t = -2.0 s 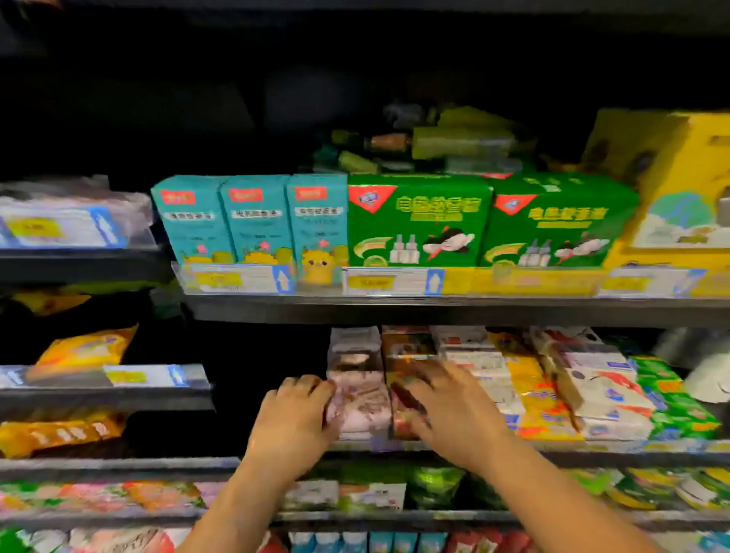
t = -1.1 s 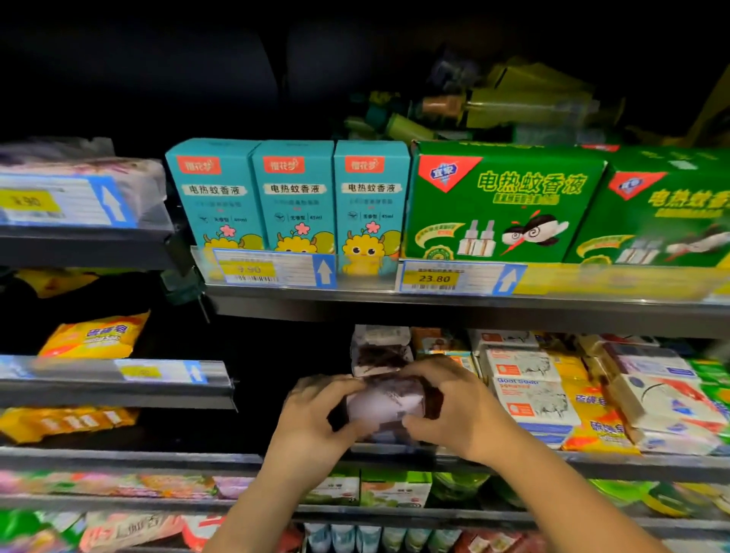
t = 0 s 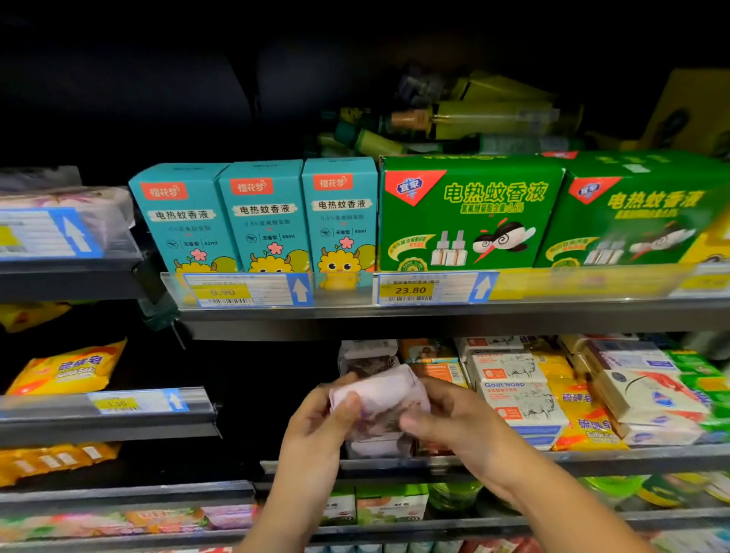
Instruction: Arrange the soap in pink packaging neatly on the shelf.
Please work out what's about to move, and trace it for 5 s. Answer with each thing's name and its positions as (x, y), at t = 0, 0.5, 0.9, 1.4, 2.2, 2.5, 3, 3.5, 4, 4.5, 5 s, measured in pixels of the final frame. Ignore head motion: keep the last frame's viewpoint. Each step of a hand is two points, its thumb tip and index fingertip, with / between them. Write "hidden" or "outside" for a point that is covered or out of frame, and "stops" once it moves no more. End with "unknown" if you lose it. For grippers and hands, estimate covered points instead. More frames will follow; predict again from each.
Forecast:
pink floral wrapped soap bar: (379, 399) (393, 414) (378, 395) (387, 393) (367, 389) (368, 416) (377, 407) (332, 414) (311, 388) (315, 361) (301, 362)
pink floral wrapped soap bar: (367, 366) (367, 366) hidden hidden hidden hidden hidden hidden (362, 387) (366, 385) (368, 393)
left hand: (358, 398)/(360, 391) (385, 448)/(381, 392) (370, 395)/(360, 385) (422, 416)/(371, 362) (376, 432)/(332, 377) (347, 389)/(349, 394) (368, 410)/(357, 380) (335, 445)/(324, 403) (312, 409)/(320, 376) (314, 363)/(313, 349) (323, 423)/(326, 405)
right hand: (390, 420)/(387, 393) (414, 392)/(402, 380) (398, 417)/(393, 382) (377, 450)/(378, 386) (389, 399)/(385, 353) (381, 381)/(384, 400) (394, 365)/(384, 400) (365, 391)/(357, 366) (375, 395)/(365, 353) (385, 401)/(373, 359) (374, 421)/(371, 372)

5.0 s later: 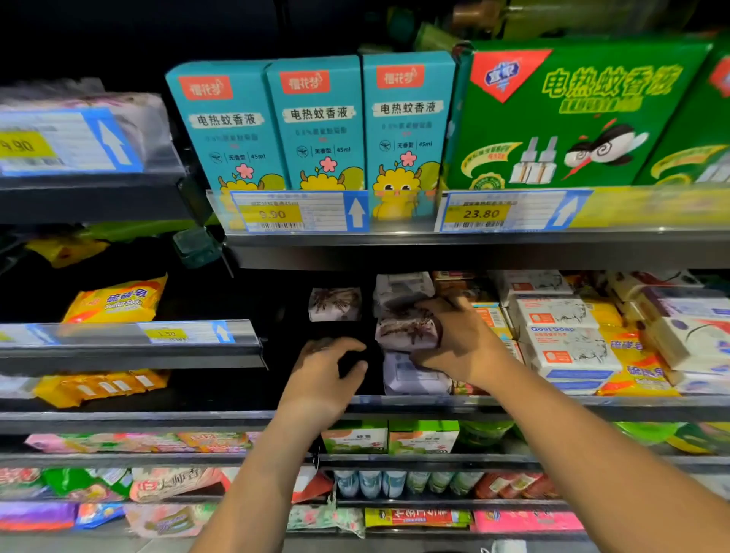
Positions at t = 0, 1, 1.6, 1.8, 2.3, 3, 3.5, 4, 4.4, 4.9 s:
pink floral wrapped soap bar: (407, 333) (404, 373) (409, 370) (424, 370) (457, 354) (496, 371) (498, 379) (481, 396) (427, 364) (359, 369)
left hand: (362, 360)/(363, 343) (389, 399)/(369, 340) (388, 372)/(369, 326) (399, 401)/(381, 339) (414, 363)/(401, 340) (451, 380)/(399, 336) (443, 421)/(414, 383) (406, 366)/(403, 388) (394, 357)/(385, 332) (377, 391)/(372, 343)
right hand: (412, 360)/(408, 313) (419, 345)/(413, 332) (411, 340)/(412, 319) (439, 328)/(417, 329) (441, 372)/(440, 334) (446, 421)/(454, 347) (461, 399)/(459, 338) (448, 353)/(450, 383) (440, 314)/(428, 340) (382, 366)/(378, 346)

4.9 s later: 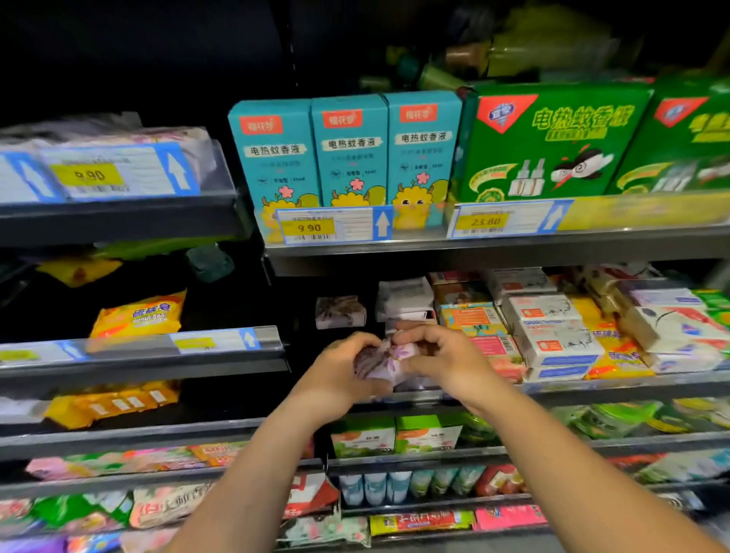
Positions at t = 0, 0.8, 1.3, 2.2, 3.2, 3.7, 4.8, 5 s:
pink floral wrapped soap bar: (386, 363) (348, 343) (342, 339) stops
lilac floral wrapped soap bar: (405, 294) (405, 294) (405, 297) (402, 300) (439, 390) (432, 374) (422, 362) (428, 367)
left hand: (393, 387)/(384, 343) (336, 356)/(341, 333) (364, 368)/(356, 338) (360, 371)/(350, 337) (426, 355)/(421, 363) (426, 388)/(414, 353) (418, 362)/(403, 347) (442, 374)/(398, 331)
right hand: (396, 363)/(393, 345) (417, 351)/(415, 326) (429, 322)/(425, 310) (420, 321)/(422, 280) (455, 375)/(456, 351) (465, 386)/(439, 362) (445, 387)/(445, 346) (443, 408)/(444, 340)

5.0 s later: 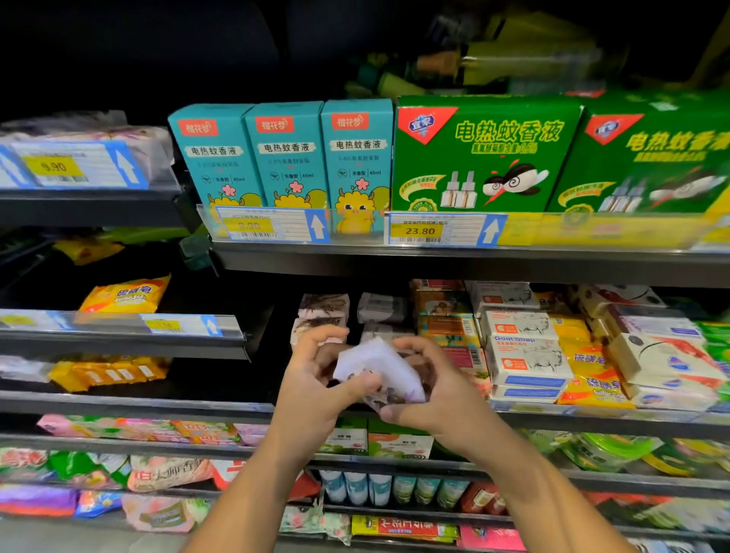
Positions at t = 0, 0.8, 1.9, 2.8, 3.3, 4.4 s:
lilac floral wrapped soap bar: (380, 372) (420, 422) (418, 388) (327, 363) (331, 355) hidden
left hand: (376, 379)/(348, 332) (431, 462)/(397, 397) (402, 405)/(391, 366) (319, 378)/(322, 341) (344, 354)/(332, 342) (349, 362)/(334, 329)
right hand: (381, 413)/(391, 346) (413, 440)/(427, 349) (434, 356)/(421, 361) (404, 343)/(420, 308) (404, 344)/(410, 332) (390, 340)/(382, 294)

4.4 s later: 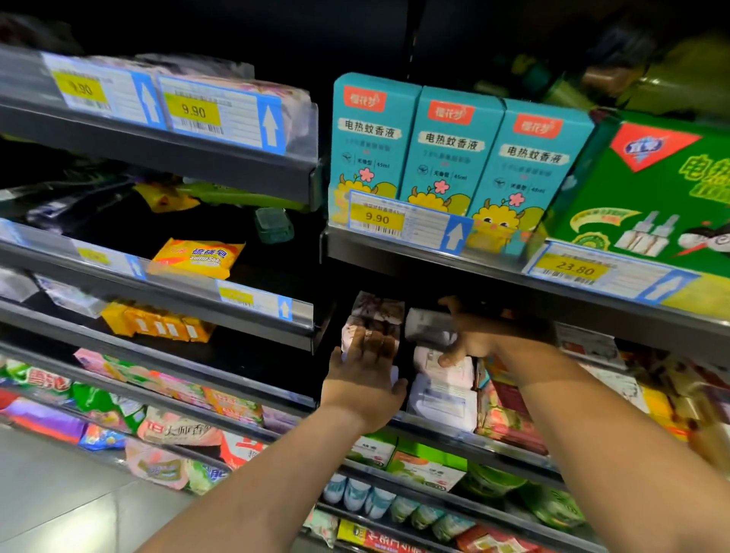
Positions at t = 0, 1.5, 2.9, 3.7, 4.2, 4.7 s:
lilac floral wrapped soap bar: (431, 327) (513, 448) (496, 434) (446, 399) (437, 389) (428, 397)
left hand: (402, 376)/(390, 336) (469, 453)/(487, 411) (477, 461)/(457, 391) (423, 431)/(412, 361) (419, 395)/(410, 365) (441, 417)/(408, 342)
right hand: (444, 361)/(442, 310) (531, 417)/(510, 406) (525, 397)/(507, 397) (473, 393)/(472, 366) (456, 407)/(456, 375) (424, 445)/(429, 390)

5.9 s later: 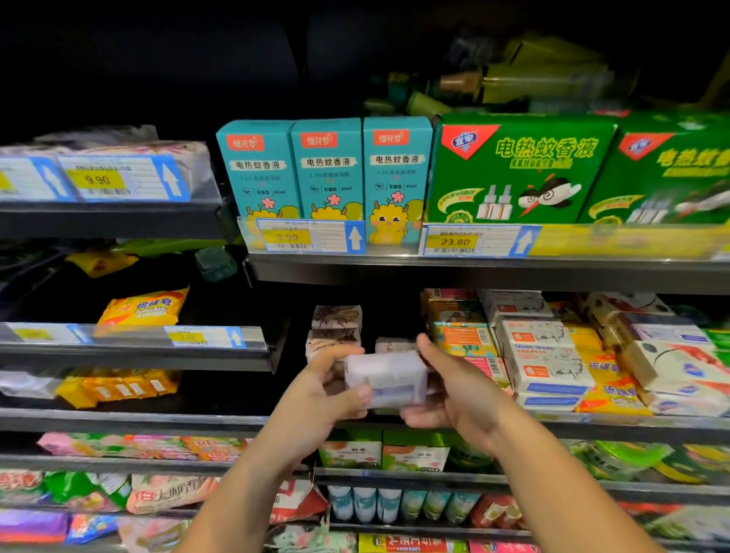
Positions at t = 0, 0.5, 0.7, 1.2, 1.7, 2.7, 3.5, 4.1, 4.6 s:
lilac floral wrapped soap bar: (386, 379) (367, 363) (350, 348) (346, 313) (340, 311) stops
pink floral wrapped soap bar: (395, 344) (395, 344) (395, 344) (395, 344) (395, 344) (383, 348) (481, 382) (542, 392) (557, 400)
left hand: (373, 389)/(363, 355) (367, 379)/(362, 345) (345, 368)/(337, 340) (332, 326)/(344, 303) (344, 340)/(331, 322) (354, 383)/(338, 354) (452, 422)/(460, 369) (472, 378)/(465, 369) (508, 443)/(492, 385)
right hand: (413, 341)/(396, 363) (393, 353)/(390, 332) (425, 337)/(433, 324) (430, 336)/(443, 336) (428, 336)/(445, 334) (413, 358)/(400, 326) (474, 373)/(467, 352) (508, 389)/(508, 350) (519, 388)/(496, 365)

